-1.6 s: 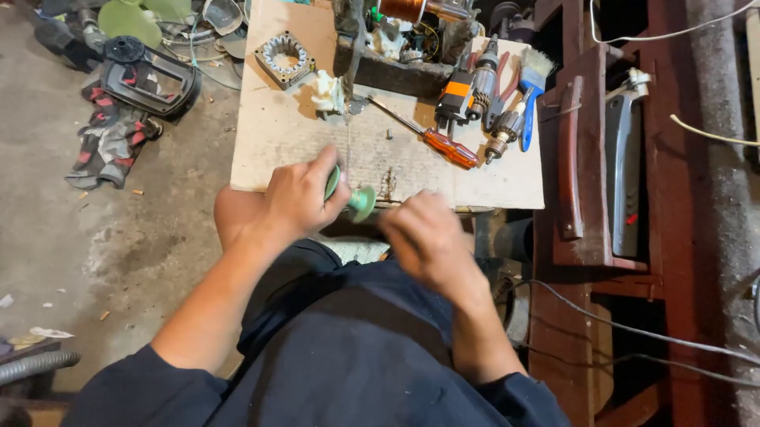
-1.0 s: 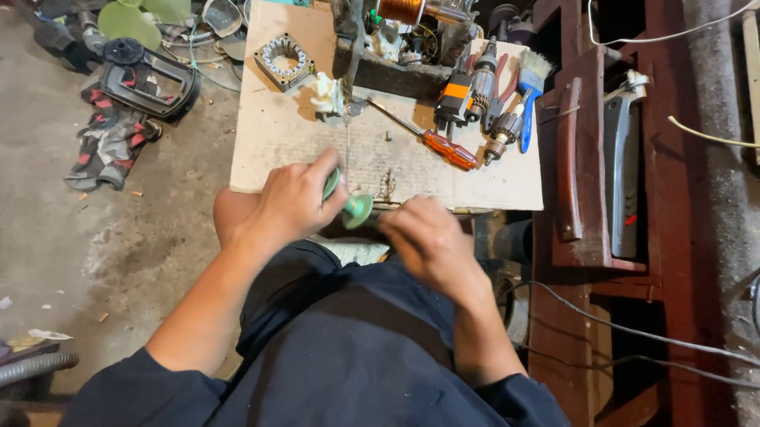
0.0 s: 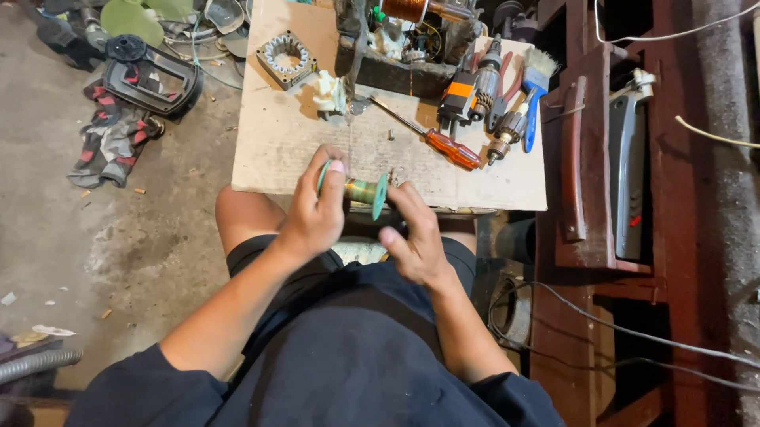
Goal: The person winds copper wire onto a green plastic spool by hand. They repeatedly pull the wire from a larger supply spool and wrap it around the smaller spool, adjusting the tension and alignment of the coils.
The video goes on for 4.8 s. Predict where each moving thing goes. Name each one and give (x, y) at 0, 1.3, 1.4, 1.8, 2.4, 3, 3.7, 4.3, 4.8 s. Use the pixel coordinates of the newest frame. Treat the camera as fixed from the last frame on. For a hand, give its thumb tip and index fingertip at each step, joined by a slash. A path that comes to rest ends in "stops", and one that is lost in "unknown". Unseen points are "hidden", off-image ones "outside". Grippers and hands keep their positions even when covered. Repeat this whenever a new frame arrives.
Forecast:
green plastic spool: (354, 189) (378, 197) (377, 199) (373, 202) (369, 204) (362, 196) (353, 199) (347, 193) (340, 182)
left hand: (333, 166)/(347, 174) (384, 207)/(389, 172) (386, 207)/(390, 174) (392, 207)/(392, 180) (380, 212)/(382, 186) (377, 198)/(377, 180) (373, 202)/(366, 185) (362, 194)/(351, 180) (350, 180)/(343, 168)
right hand: (384, 227)/(375, 190) (408, 200)/(388, 183) (405, 201)/(387, 182) (402, 207)/(383, 180) (397, 208)/(380, 187) (398, 202)/(389, 164) (385, 208)/(372, 181) (379, 205)/(388, 172) (346, 214)/(370, 191)

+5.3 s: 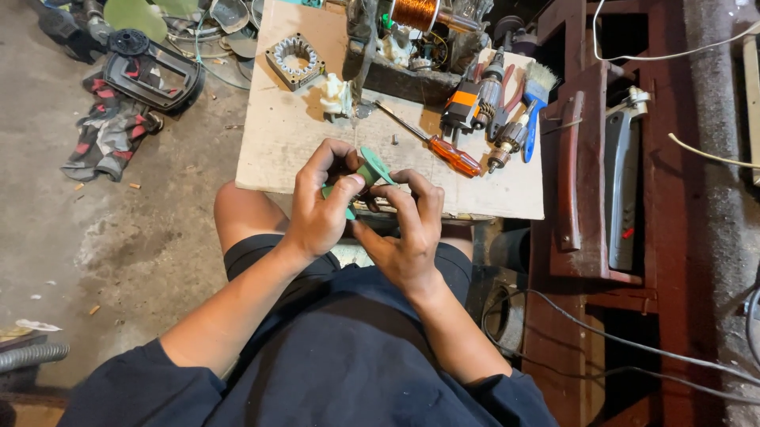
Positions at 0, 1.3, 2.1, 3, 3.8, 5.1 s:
green plastic spool: (359, 183) (378, 190) (364, 185) (378, 194) (391, 201) (388, 206)
left hand: (360, 175)/(360, 170) (381, 181)/(393, 186) (360, 172)/(368, 178) (378, 190)/(370, 185) (386, 232)/(379, 188) (394, 237)/(379, 197)
right hand: (356, 207)/(376, 191) (383, 212)/(396, 194) (347, 219)/(395, 152) (381, 211)/(396, 194) (381, 223)/(411, 204) (377, 235)/(406, 208)

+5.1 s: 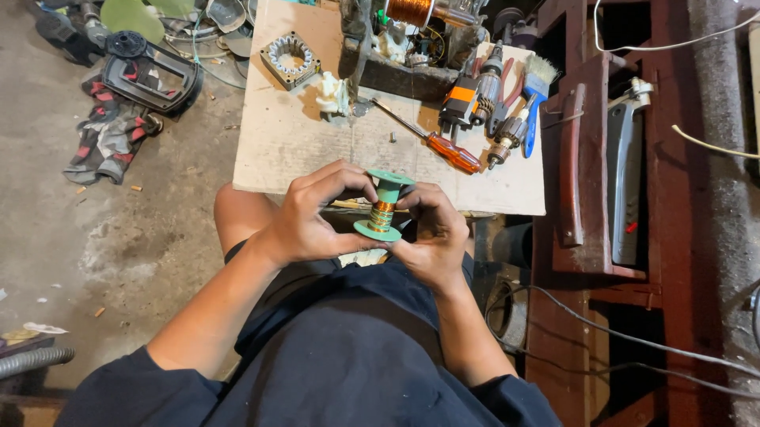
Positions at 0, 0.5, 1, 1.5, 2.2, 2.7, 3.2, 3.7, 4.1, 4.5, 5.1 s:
green plastic spool: (384, 206) (386, 209) (387, 205) (385, 207) (393, 193) (381, 220) (378, 217) (353, 189) (356, 201) (344, 226) (342, 228)
left hand: (390, 238)/(374, 199) (392, 241)/(378, 206) (393, 235)/(381, 197) (393, 238)/(381, 203) (395, 205)/(391, 179) (380, 231)/(385, 210) (380, 214)/(373, 202) (362, 186)/(351, 179) (350, 183)/(352, 190) (346, 209)/(345, 210) (347, 211)/(342, 211)
right hand: (373, 236)/(403, 208) (374, 242)/(404, 213) (375, 236)/(407, 209) (374, 234)/(403, 210) (393, 198)/(408, 198) (395, 200)/(393, 197) (388, 184)/(389, 186) (381, 219)/(381, 214) (368, 223)/(365, 214) (395, 209)/(387, 202) (386, 208)/(379, 201)

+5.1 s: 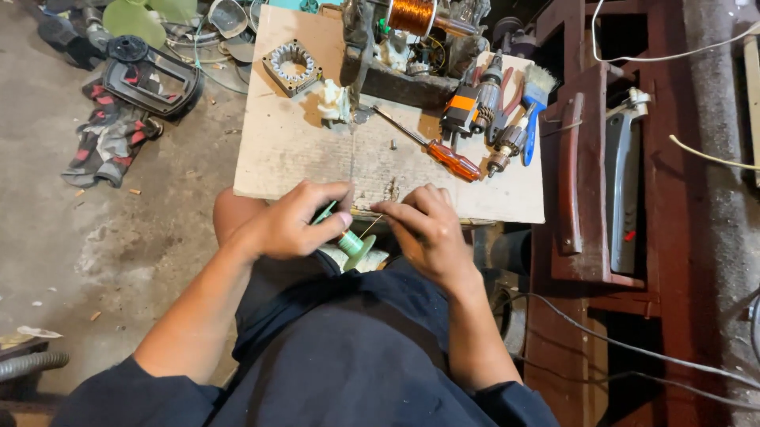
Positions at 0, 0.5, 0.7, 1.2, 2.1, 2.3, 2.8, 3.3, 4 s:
green plastic spool: (343, 236) (339, 232) (341, 197) (341, 200) (349, 229) (348, 201) (353, 201) (336, 186) (356, 188)
left hand: (348, 218)/(343, 218) (341, 213)/(338, 212) (342, 176)/(337, 185) (340, 171)/(335, 185) (353, 204)/(346, 218) (344, 173)/(343, 188) (346, 173)/(351, 189) (318, 159)/(329, 179) (354, 177)/(342, 181)
right hand: (387, 216)/(380, 209) (391, 214)/(386, 209) (347, 238)/(344, 234) (343, 243)/(338, 238) (376, 228)/(368, 224) (349, 253)/(347, 248) (358, 258)/(350, 258) (322, 278)/(320, 278) (349, 246)/(348, 249)

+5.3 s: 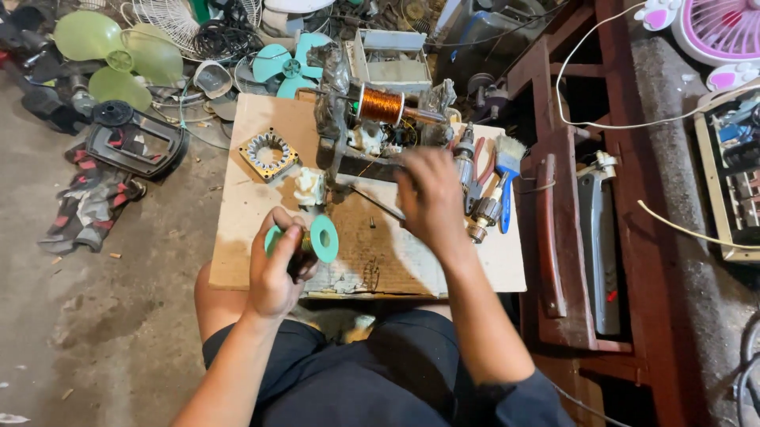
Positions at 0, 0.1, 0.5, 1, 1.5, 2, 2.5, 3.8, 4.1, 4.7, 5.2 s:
green plastic spool: (303, 242) (301, 245) (295, 250) (294, 255) (280, 276) (306, 256) (320, 237) (354, 215) (355, 207) (349, 210) (344, 220)
copper wire supply spool on a rod: (381, 106) (381, 106) (389, 99) (427, 88) (402, 99) (415, 157) (391, 224) (389, 99) (387, 108) (394, 111) (396, 113)
left hand: (296, 226)/(293, 234) (295, 228)/(293, 238) (291, 236)/(287, 245) (290, 243)/(281, 256) (272, 258)/(280, 264) (309, 242)/(282, 185) (312, 218)/(322, 203) (351, 200)/(350, 209) (354, 191)/(352, 200) (352, 196)/(350, 206) (341, 205)/(338, 215)
right hand: (396, 172)/(394, 160) (399, 137)/(396, 120) (401, 119)/(393, 83) (404, 91)/(406, 85) (390, 92)/(376, 93) (396, 170)/(396, 143) (373, 250)/(378, 213) (370, 101)/(363, 100) (369, 105)/(364, 116) (387, 122)/(378, 129) (381, 182)/(375, 168)

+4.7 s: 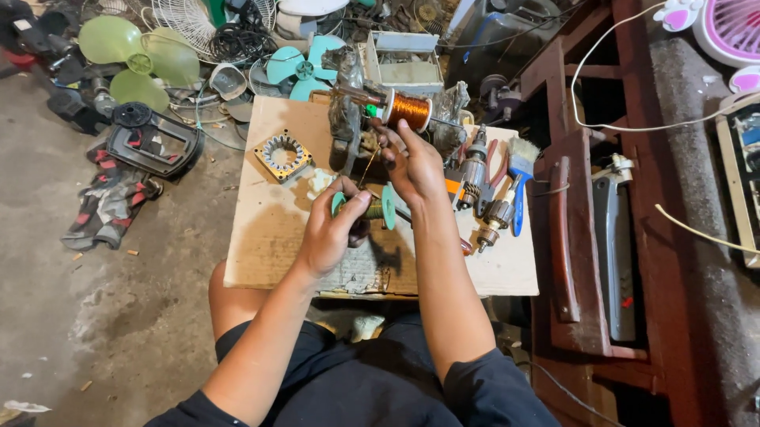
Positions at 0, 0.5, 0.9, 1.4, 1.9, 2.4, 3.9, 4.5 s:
green plastic spool: (365, 209) (359, 219) (369, 261) (368, 294) (361, 335) (343, 283) (367, 340) (318, 263)
left hand: (367, 195)/(365, 204) (356, 204)/(353, 213) (372, 242)/(368, 252) (377, 281)/(371, 284) (373, 324)/(390, 280) (337, 271)/(345, 280) (375, 324)/(363, 322) (308, 246)/(312, 255)
right hand: (402, 122)/(393, 128) (396, 181)/(390, 167) (439, 247)/(403, 227) (443, 270)/(372, 256) (400, 246)/(396, 261) (364, 312)/(364, 270) (383, 341)/(381, 336) (359, 276)/(358, 270)

